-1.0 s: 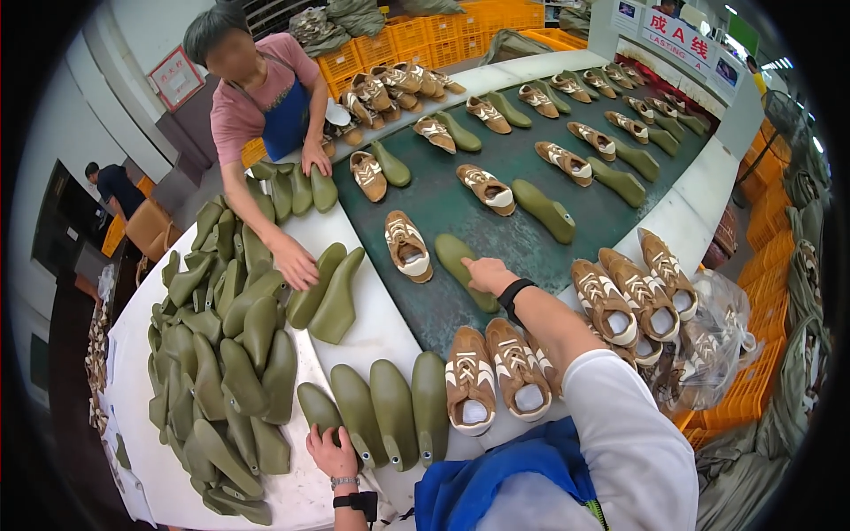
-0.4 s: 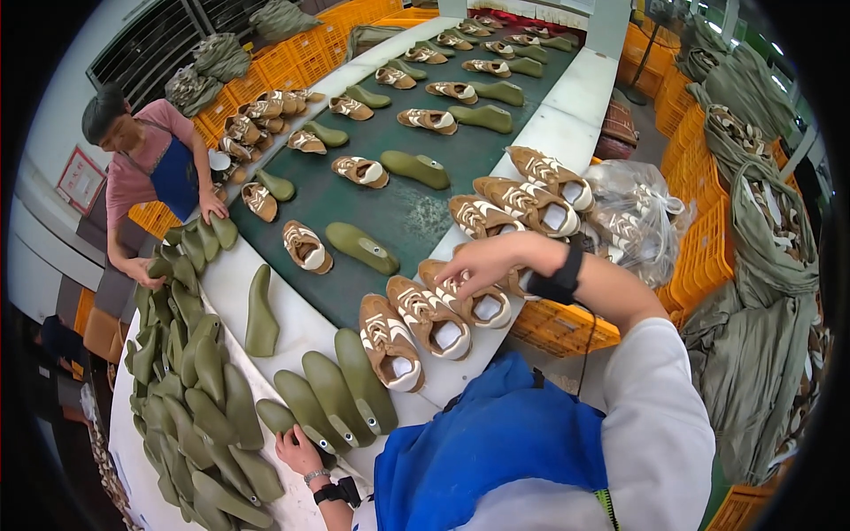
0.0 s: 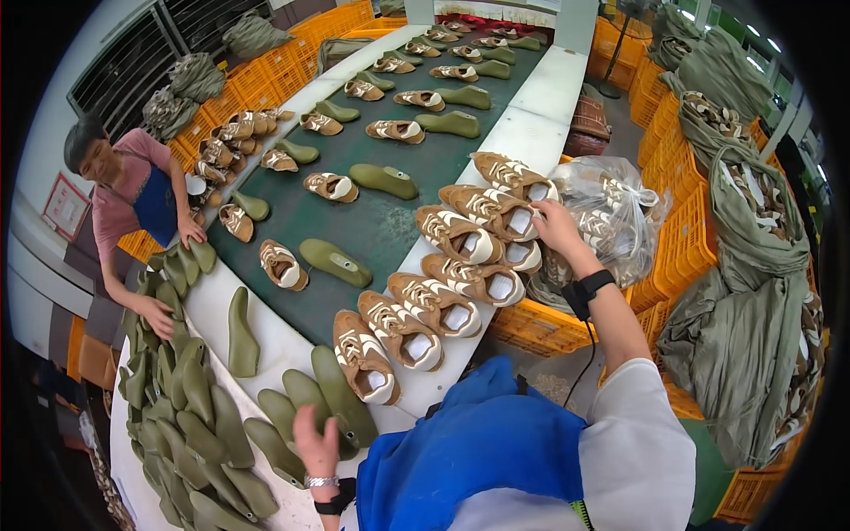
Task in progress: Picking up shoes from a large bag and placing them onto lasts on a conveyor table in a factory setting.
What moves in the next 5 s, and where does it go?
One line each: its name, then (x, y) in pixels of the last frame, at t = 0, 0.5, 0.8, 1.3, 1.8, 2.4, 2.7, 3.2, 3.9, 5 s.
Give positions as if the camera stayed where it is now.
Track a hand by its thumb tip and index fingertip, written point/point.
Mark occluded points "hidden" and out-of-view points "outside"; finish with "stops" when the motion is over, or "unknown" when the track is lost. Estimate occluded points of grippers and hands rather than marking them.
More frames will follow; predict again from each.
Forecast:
brown and white sneaker upper: (364, 356) (351, 352) (411, 317) (416, 314) (417, 322) stops
brown and white sneaker upper: (491, 212) (490, 212) (487, 211) (442, 232) (449, 296) stops
brown and white sneaker upper: (515, 178) (515, 178) (515, 178) (515, 178) (507, 177) (447, 257) stops
brown and white sneaker upper: hidden hidden hidden hidden hidden (518, 163) (510, 161) (501, 165) (481, 212) (474, 211)
left hand: (329, 424)/(310, 410) (387, 391)/(367, 385) (429, 365)/(416, 347) (423, 365)/(410, 340) (389, 389)/(376, 366) (384, 392)/(371, 372) (393, 389)/(378, 370) (399, 392)/(381, 380) (389, 397)/(374, 384) (576, 363)/(573, 332)
right hand: (535, 219)/(534, 204) (523, 213)/(534, 206) (521, 209)/(520, 205) (492, 236)/(491, 241) (528, 196)/(525, 186) (485, 272)/(482, 268) (515, 191)/(517, 183) (521, 180)/(530, 167) (526, 245)/(521, 218) (612, 348)/(610, 347)

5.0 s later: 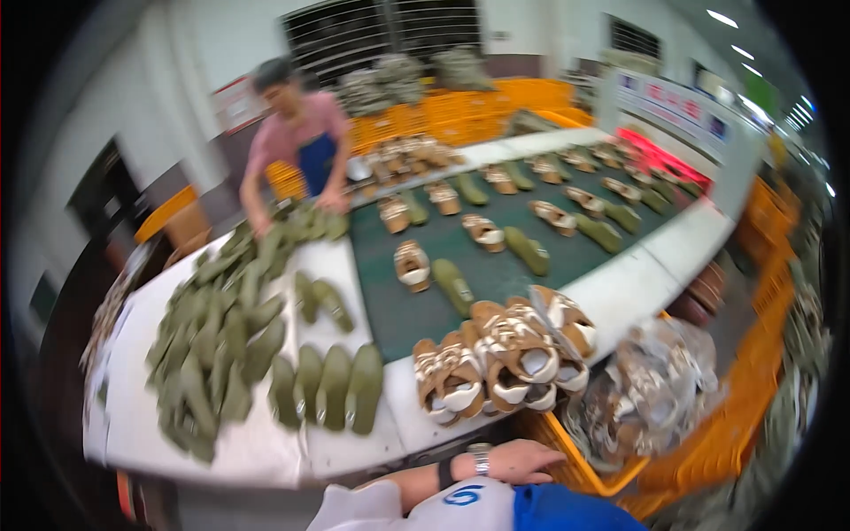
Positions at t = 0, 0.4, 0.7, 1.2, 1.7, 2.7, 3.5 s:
brown and white sneaker upper: hidden hidden hidden hidden hidden (800, 369) (775, 404)
left hand: (549, 482)/(566, 458) (612, 492)/(624, 469) (649, 449)/(673, 430) (638, 433)/(655, 418) (708, 458)/(720, 447) (797, 368)/(798, 365) (780, 394)/(777, 402)
right hand: (594, 506)/(593, 505) (616, 523)/(613, 519) outside outside outside unknown

